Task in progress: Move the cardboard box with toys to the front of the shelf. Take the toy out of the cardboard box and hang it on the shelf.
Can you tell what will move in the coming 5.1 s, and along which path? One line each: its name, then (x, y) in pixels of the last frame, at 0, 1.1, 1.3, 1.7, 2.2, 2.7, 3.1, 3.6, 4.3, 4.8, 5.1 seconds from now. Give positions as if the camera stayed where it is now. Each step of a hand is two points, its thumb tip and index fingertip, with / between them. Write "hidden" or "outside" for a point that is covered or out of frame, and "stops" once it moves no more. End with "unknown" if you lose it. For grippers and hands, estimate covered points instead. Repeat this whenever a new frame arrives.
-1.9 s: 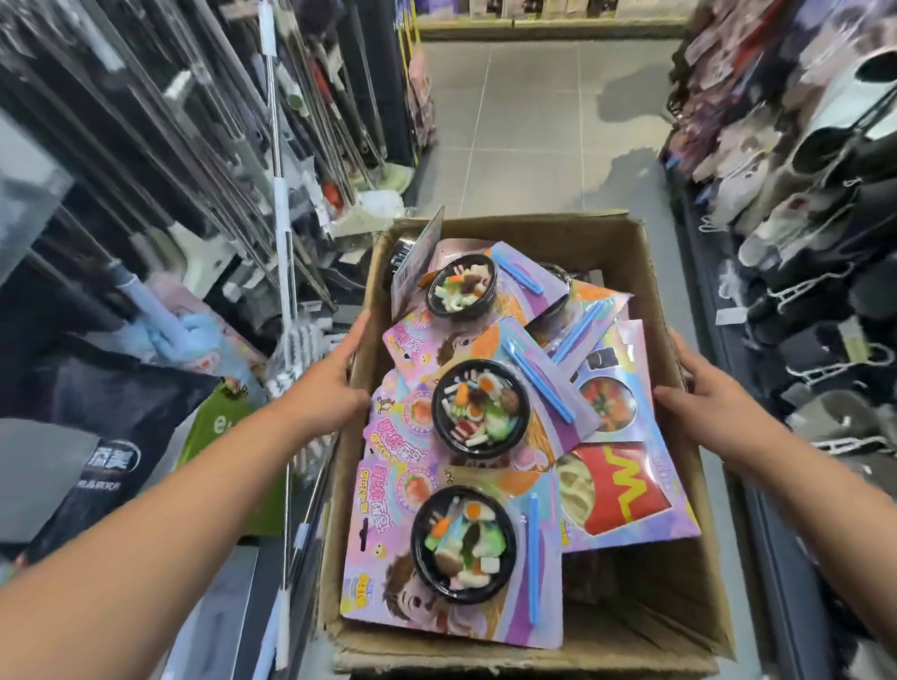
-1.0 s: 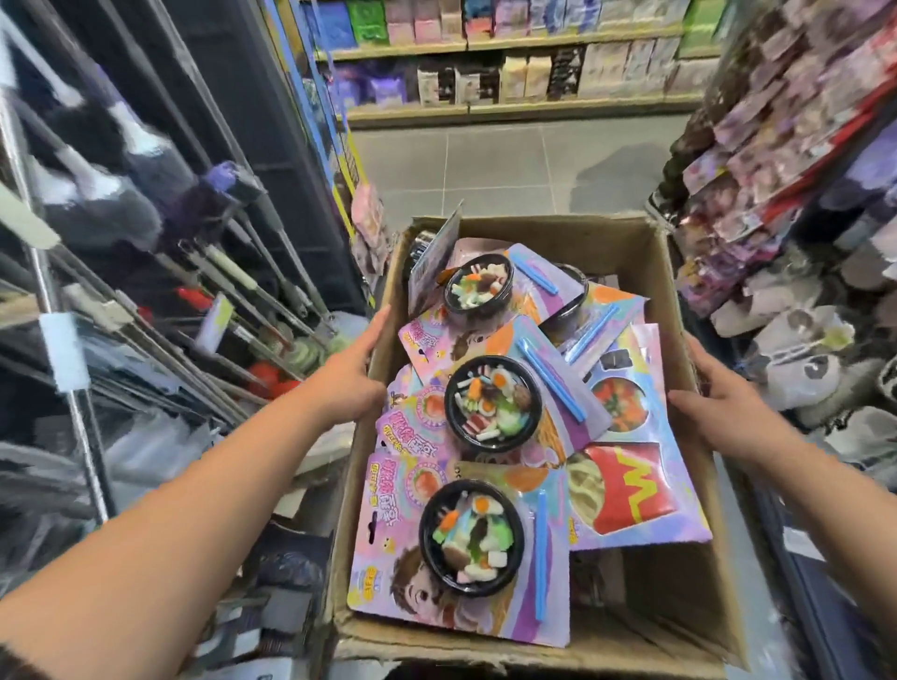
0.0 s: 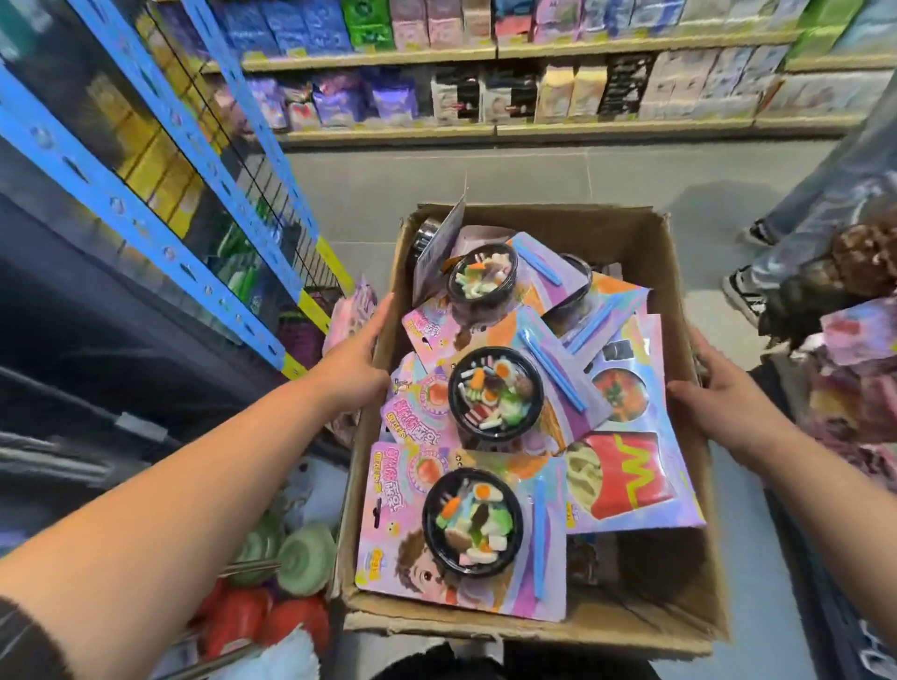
open cardboard box: (535, 423) (479, 317) (476, 339) (478, 358) stops
pink ramen bowl toy pack: (464, 529) (464, 529) (464, 529) (464, 529) (464, 529) (464, 529) (464, 529) (454, 401) (444, 386) (406, 377) (381, 379)
pink ramen bowl toy pack: (498, 393) (498, 393) (498, 393) (498, 393) (498, 393) (498, 393) (498, 393) (448, 363) (449, 347) (407, 326) (379, 325)
left hand: (381, 376)/(393, 288) (403, 316)/(395, 282) (411, 346)/(402, 316) (413, 365)/(413, 333) (422, 361)/(411, 344) (434, 345)/(422, 342) (443, 364)/(424, 367) (467, 394)/(442, 414) (456, 380)/(429, 405) (418, 374)/(394, 392) (394, 383)/(367, 394)
right hand: (668, 385)/(664, 324) (534, 304)/(525, 276) (525, 329)/(515, 306) (520, 349)/(514, 328) (516, 341)/(518, 331) (463, 322)/(463, 321) (461, 335)/(446, 328) (456, 364)/(434, 351) (456, 351)/(437, 338) (417, 323)/(404, 314) (390, 322)/(375, 314)

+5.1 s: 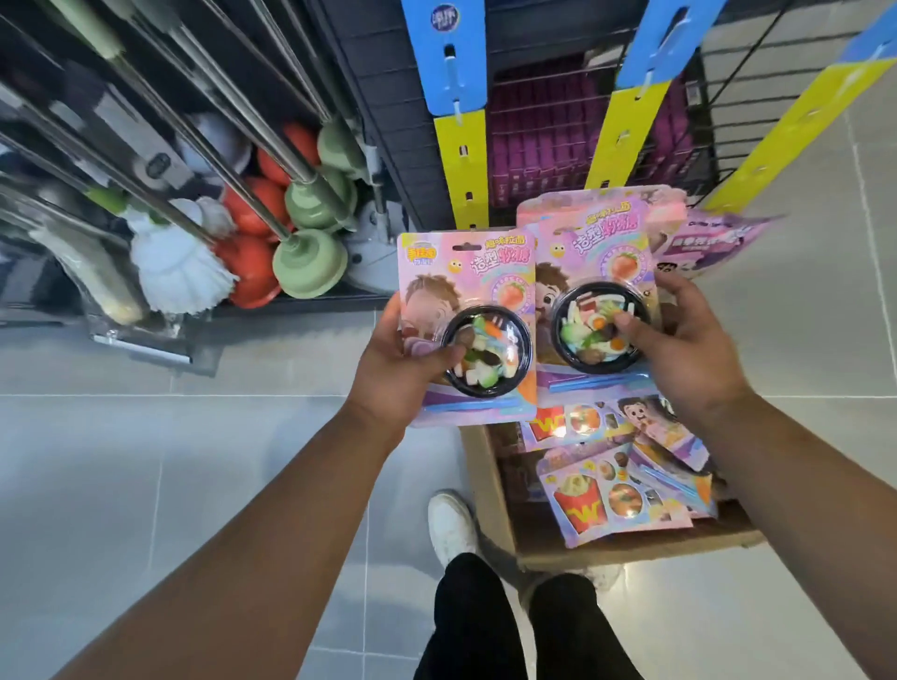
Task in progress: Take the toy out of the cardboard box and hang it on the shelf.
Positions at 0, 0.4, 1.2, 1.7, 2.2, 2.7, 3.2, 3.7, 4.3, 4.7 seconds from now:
pink ramen bowl toy pack: (468, 327) (391, 301) (391, 316) (405, 311) (411, 311) (418, 289) (476, 246) (478, 235) (480, 226) (481, 284)
pink ramen bowl toy pack: (594, 297) (503, 269) (486, 255) (491, 243) (491, 247) (483, 271) stops
left hand: (458, 356)/(437, 304) (377, 332)/(363, 268) (382, 336)/(362, 279) (395, 333)/(367, 271) (394, 331)/(369, 273) (403, 314)/(380, 254) (450, 279)/(413, 212) (453, 259)/(406, 198) (468, 269)/(403, 201) (471, 314)/(433, 228)
right hand: (613, 320)/(632, 279) (528, 282)/(547, 238) (502, 269)/(526, 239) (506, 254)/(531, 222) (508, 260)/(534, 228) (532, 296)/(526, 228) (475, 286)/(522, 204) (488, 269)/(533, 187) (494, 279)/(538, 191) (561, 347)/(579, 260)

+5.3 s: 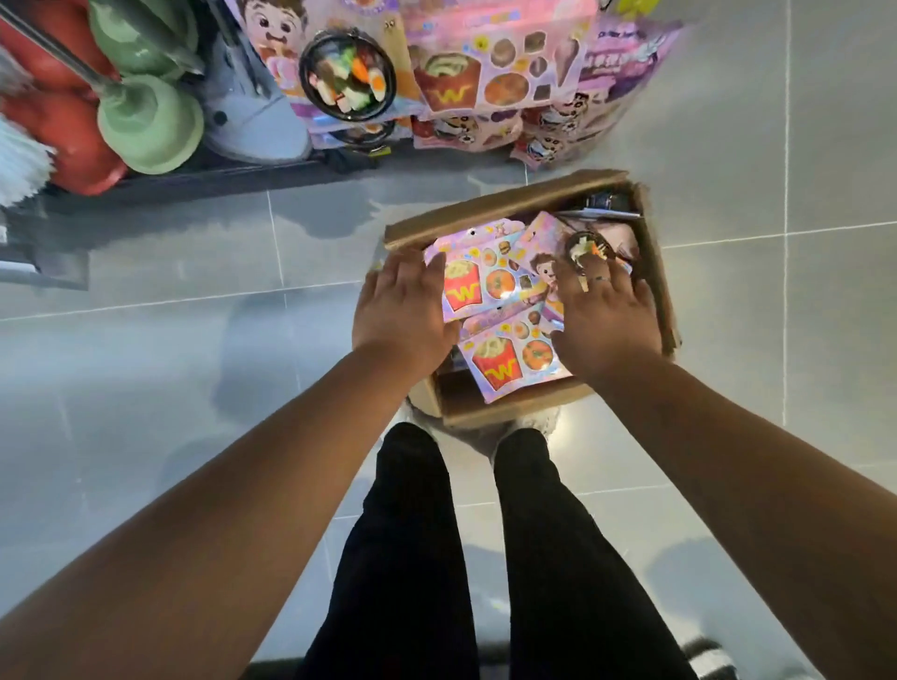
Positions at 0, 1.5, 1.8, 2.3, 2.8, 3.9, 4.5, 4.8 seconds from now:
pink ramen bowl toy pack: (577, 259) (502, 282) (504, 283) (499, 291) (482, 305) (468, 317) (398, 224) (306, 145)
pink ramen bowl toy pack: (603, 209) (603, 209) (599, 216) (598, 242) (551, 298) (550, 314) (544, 198) (501, 127)
pink ramen bowl toy pack: hidden (589, 296) (590, 318) stops
left hand: (461, 315)/(435, 245) (473, 280)/(450, 245) (473, 276)/(463, 249) (469, 285)/(460, 256) (457, 291)/(458, 266) (437, 303)/(448, 289) (350, 204)/(361, 173) (259, 136)/(268, 85)
right hand: (558, 322)/(562, 253) (577, 268)/(590, 239) (609, 252)/(609, 209) (600, 290)/(602, 259) (562, 317)/(574, 334) (553, 329)/(591, 287) (559, 238)/(596, 167) (525, 182)/(565, 80)

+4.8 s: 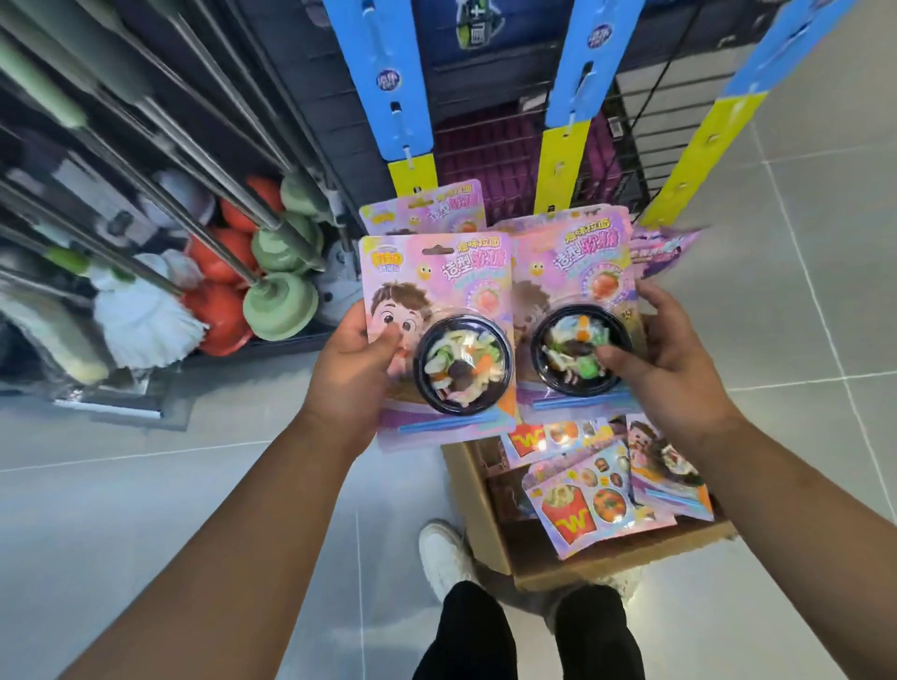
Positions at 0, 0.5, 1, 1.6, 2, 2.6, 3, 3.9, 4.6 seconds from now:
pink ramen bowl toy pack: (440, 339) (381, 298) (367, 304) (373, 301) (419, 269) (467, 213) (468, 205) (468, 208) (392, 266)
pink ramen bowl toy pack: (575, 315) (499, 243) (462, 207) (464, 211) (433, 288) stops
left hand: (396, 328)/(409, 297) (283, 272)/(292, 231) (253, 277)/(261, 241) (271, 272)/(278, 234) (297, 219)/(303, 176) (395, 204)/(333, 112) (400, 194)/(341, 107) (412, 191)/(320, 119) (457, 356)/(414, 278)
right hand: (597, 354)/(623, 286) (510, 274)/(529, 190) (475, 232)/(491, 143) (482, 237)/(501, 163) (426, 197)/(456, 135) (417, 168)/(487, 55) (418, 160)/(488, 52) (428, 179)/(489, 79) (545, 346)/(558, 237)

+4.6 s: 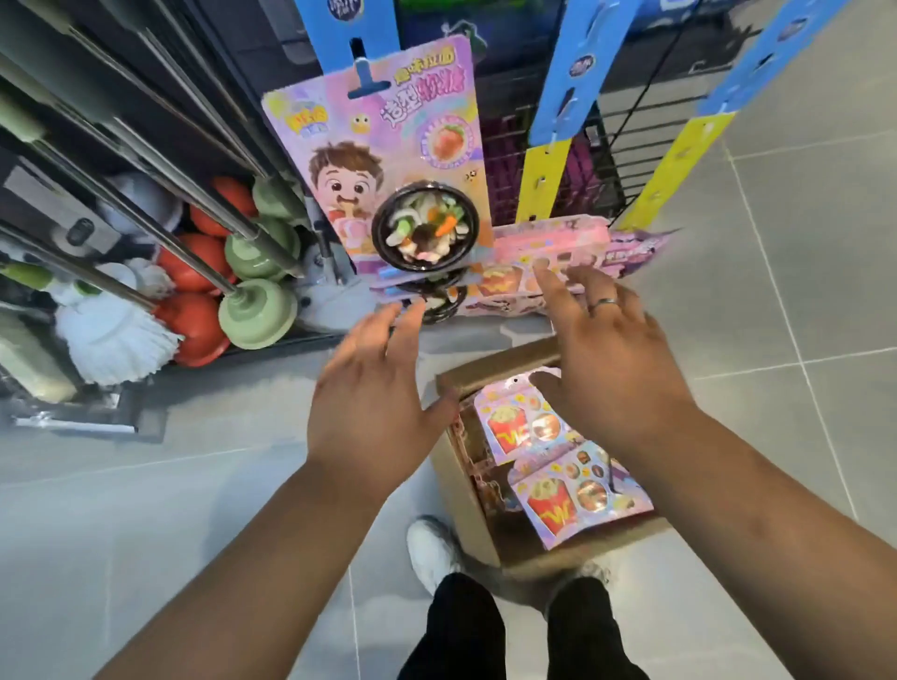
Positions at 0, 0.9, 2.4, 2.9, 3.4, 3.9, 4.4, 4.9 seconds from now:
pink ramen bowl toy pack: (642, 457) (642, 457) (569, 424) (568, 434) (566, 443) (558, 467) (543, 470) (553, 471)
pink ramen bowl toy pack: hidden hidden (661, 448) (652, 449) (648, 454) (656, 480) (674, 470) outside
left hand: (452, 383)/(407, 306) (611, 508)/(586, 465) (578, 418)/(550, 409) (581, 422)/(541, 412) (577, 434)/(550, 425) (562, 456)/(543, 441) (543, 456)/(533, 441) (535, 465)/(500, 404)
right hand: (536, 369)/(547, 264) (665, 519)/(667, 465) (643, 418)/(658, 389) (627, 447)/(659, 427) (630, 455)/(665, 429) (633, 498)/(661, 461) (669, 467)/(701, 411) (836, 455)/(858, 353)

